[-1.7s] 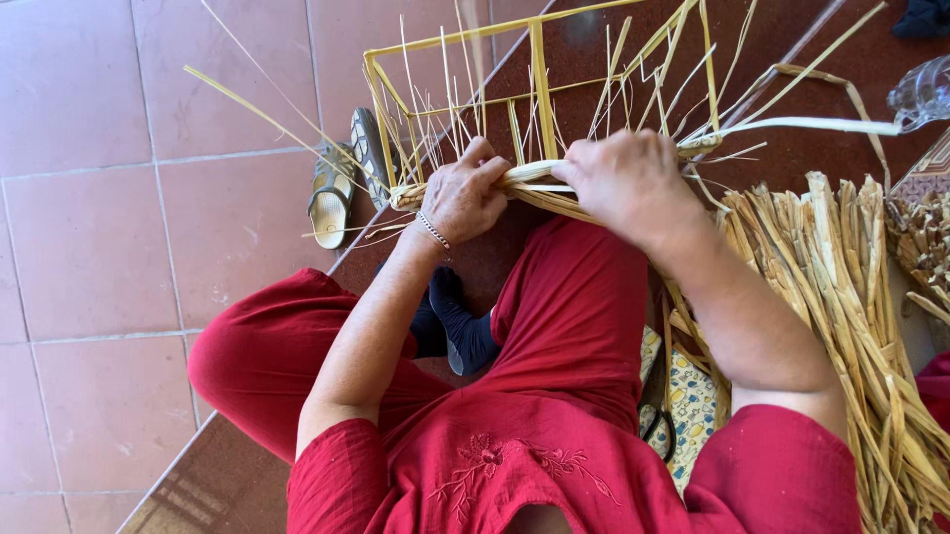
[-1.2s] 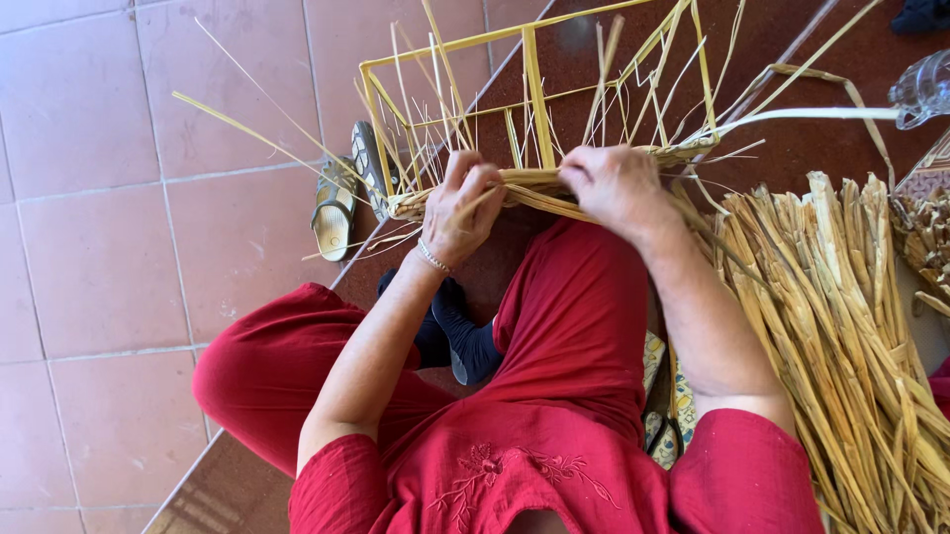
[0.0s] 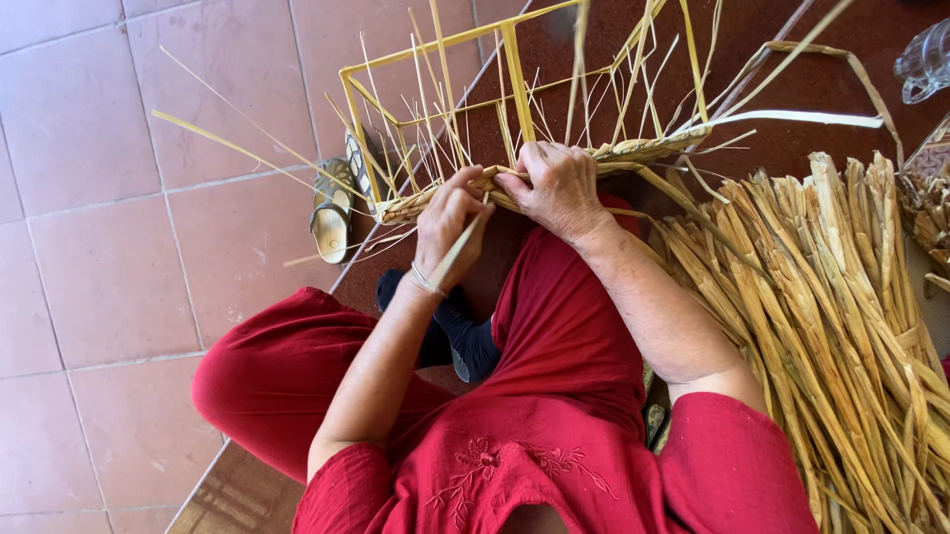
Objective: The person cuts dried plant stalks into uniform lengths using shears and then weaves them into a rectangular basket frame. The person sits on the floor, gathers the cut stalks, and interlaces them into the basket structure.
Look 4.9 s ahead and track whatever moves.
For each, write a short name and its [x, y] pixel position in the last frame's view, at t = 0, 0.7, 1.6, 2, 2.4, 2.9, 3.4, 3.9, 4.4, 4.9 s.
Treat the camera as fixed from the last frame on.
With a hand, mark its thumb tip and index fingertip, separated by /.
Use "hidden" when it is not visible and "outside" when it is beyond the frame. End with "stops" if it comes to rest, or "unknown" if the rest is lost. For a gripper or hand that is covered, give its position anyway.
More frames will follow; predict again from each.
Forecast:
left hand: [490, 207]/[478, 207] [493, 159]/[478, 157] [509, 203]/[523, 174] [516, 191]/[511, 183] [513, 187]/[509, 175] [508, 180]/[500, 170] [511, 165]/[506, 151] [511, 201]/[523, 174] [512, 194]/[504, 178] [517, 165]/[494, 132]
right hand: [496, 178]/[524, 174] [519, 189]/[532, 192] [543, 190]/[548, 188] [518, 189]/[526, 188] [564, 173]/[585, 178] [526, 174]/[558, 170] [553, 215]/[563, 204] [524, 191]/[533, 189] [529, 181]/[556, 170] [546, 199]/[563, 196]

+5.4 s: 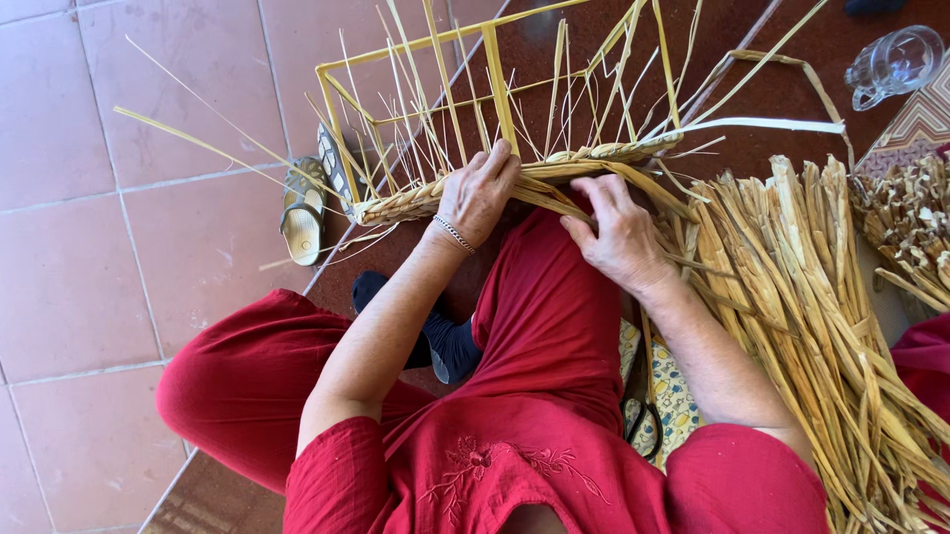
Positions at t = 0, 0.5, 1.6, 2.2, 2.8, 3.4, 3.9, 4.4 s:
yellow wire basket frame with woven edge: [499, 113] [502, 121] [500, 120] [503, 117] [492, 123] [399, 177] stops
left hand: [503, 177]/[512, 162] [517, 178]/[510, 172] [503, 164]/[503, 153] [511, 185]/[507, 172] [494, 187]/[494, 182] [413, 238]/[413, 233] [409, 241]/[410, 217] [446, 204]/[434, 197]
right hand: [562, 222]/[571, 189] [562, 152]/[565, 152] [507, 128]/[504, 126] [539, 153]/[531, 133] [561, 152]/[548, 162] [461, 246]/[448, 236] [753, 204]/[696, 184] [555, 306]/[559, 293]

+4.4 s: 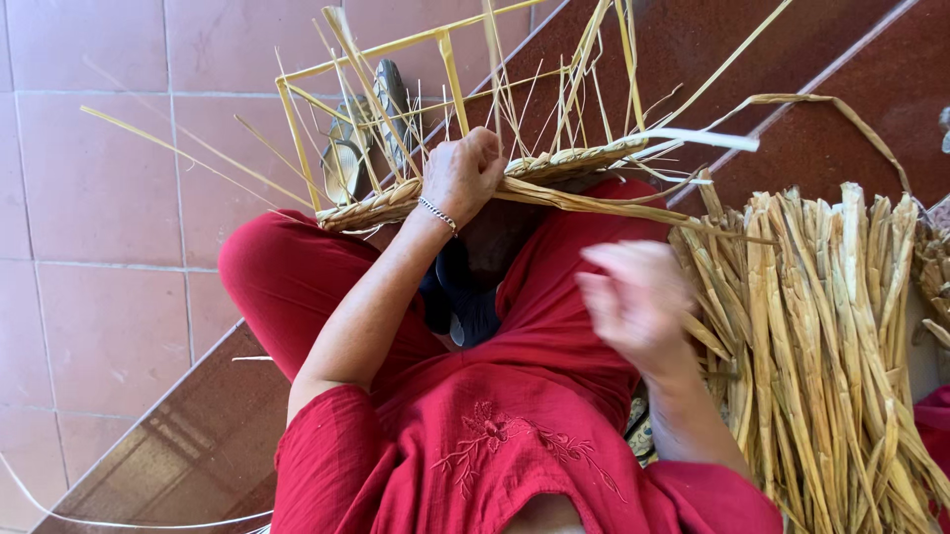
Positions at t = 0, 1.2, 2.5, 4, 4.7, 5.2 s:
yellow wire basket frame with woven edge: [460, 122] [458, 118] [471, 117] [474, 111] [470, 113] [479, 110]
left hand: [504, 161]/[494, 151] [498, 177]/[496, 155] [512, 167]/[527, 150] [527, 205]/[521, 200] [536, 150]/[508, 89] [541, 166]/[559, 150]
right hand: [596, 284]/[604, 270] [554, 189]/[566, 183] [572, 215]/[590, 192] [538, 154]/[570, 157] [627, 218]/[635, 215] [597, 211]/[612, 200]

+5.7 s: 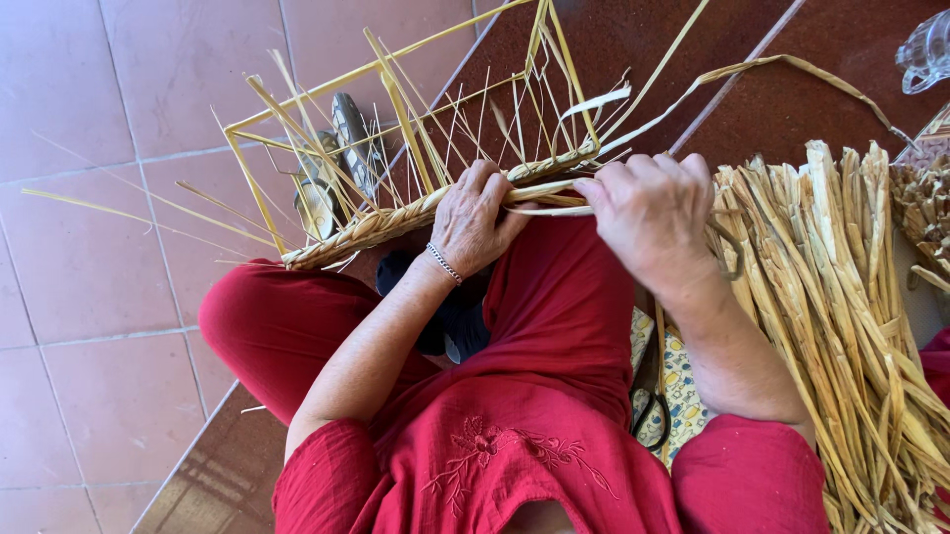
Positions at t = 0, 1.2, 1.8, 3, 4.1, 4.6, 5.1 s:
yellow wire basket frame with woven edge: [411, 141] [415, 139] [421, 136] [415, 137] [437, 139] [427, 137] [419, 135]
long dried plant stalk: hidden hidden hidden hidden [868, 317] [804, 251] [775, 194]
left hand: [527, 211]/[505, 192] [508, 159]/[462, 92] [520, 199]/[533, 150] [522, 150]/[513, 138] [532, 169]/[531, 152] [519, 196]/[525, 188] [528, 163]/[524, 155]
right hand: [578, 188]/[603, 186] [546, 202]/[568, 186] [573, 215]/[581, 192] [576, 166]/[598, 155] [780, 185]/[779, 185] [548, 175]/[568, 176] [542, 166]/[565, 164]

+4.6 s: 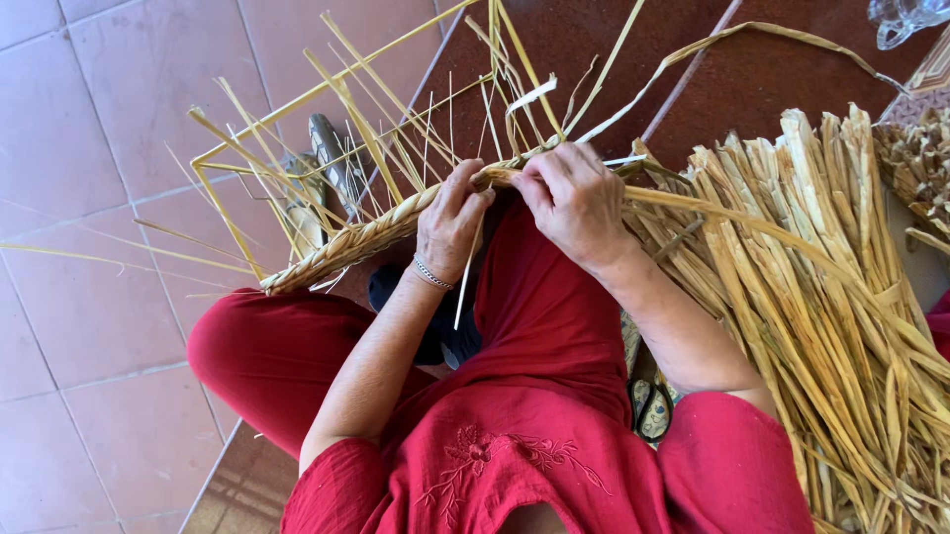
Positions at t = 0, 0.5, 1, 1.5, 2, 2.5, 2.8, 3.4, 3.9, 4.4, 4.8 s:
long dried plant stalk: [772, 230] [736, 171] [722, 141] [729, 156] [761, 177] [760, 160] [759, 171] [762, 159] [766, 193] [789, 161] [832, 190]
left hand: [484, 202]/[488, 193] [492, 167]/[486, 160] [492, 159]/[487, 132] [496, 157]/[508, 146] [538, 195]/[520, 167] [509, 183]/[517, 171] [508, 142]/[495, 134] [514, 149]/[522, 124] [512, 156]/[531, 134] [541, 183]/[552, 134] [548, 160]/[540, 145]
right hand: [508, 178]/[528, 177] [506, 169]/[527, 164] [549, 172]/[552, 168] [559, 191]/[575, 183] [583, 161]/[599, 155] [532, 144]/[560, 127] [539, 163]/[563, 154] [575, 183]/[582, 165] [583, 176]/[577, 166] [572, 157]/[573, 142] [599, 141]/[623, 125]

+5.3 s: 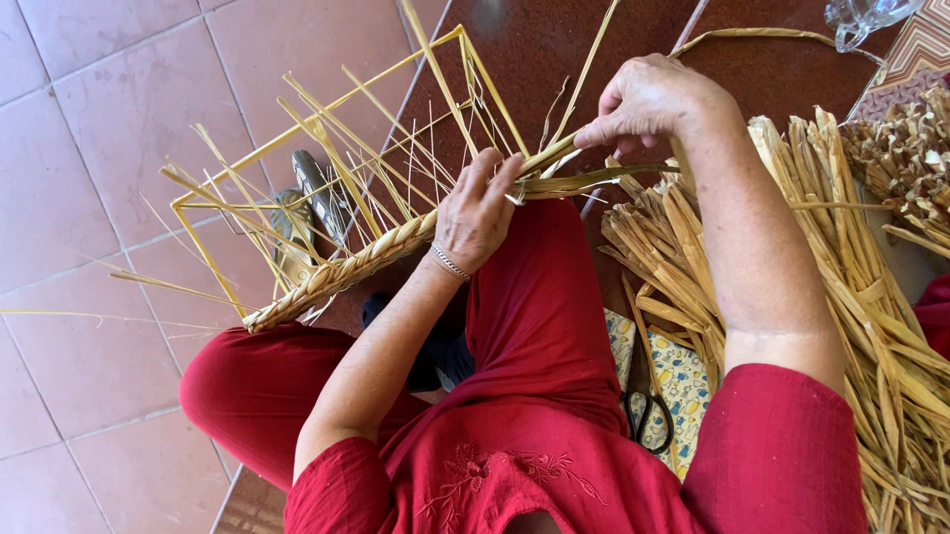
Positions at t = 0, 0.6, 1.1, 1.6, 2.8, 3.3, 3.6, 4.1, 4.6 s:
yellow wire basket frame with woven edge: [355, 181] [361, 181] [357, 181] [360, 181] [365, 185] [364, 182] [368, 181] [365, 177] [370, 162]
long dried plant stalk: [809, 206] [809, 206] [769, 203] [771, 87] [756, 83] [753, 84] [746, 96] [735, 103] [744, 109]
left hand: [508, 187]/[518, 155] [510, 170]/[494, 162] [509, 167]/[518, 150] [523, 200]/[532, 173] [529, 198]/[516, 178] [530, 196]/[518, 173] [522, 199]/[515, 167] [508, 201]/[525, 168] [551, 161]/[523, 179]
right hand: [576, 149]/[604, 144] [528, 175]/[558, 171] [576, 212]/[577, 178] [593, 130]/[595, 140] [527, 144]/[499, 131] [521, 154]/[514, 155] [530, 148]/[522, 143] [565, 134]/[556, 143] [604, 133]/[583, 145]

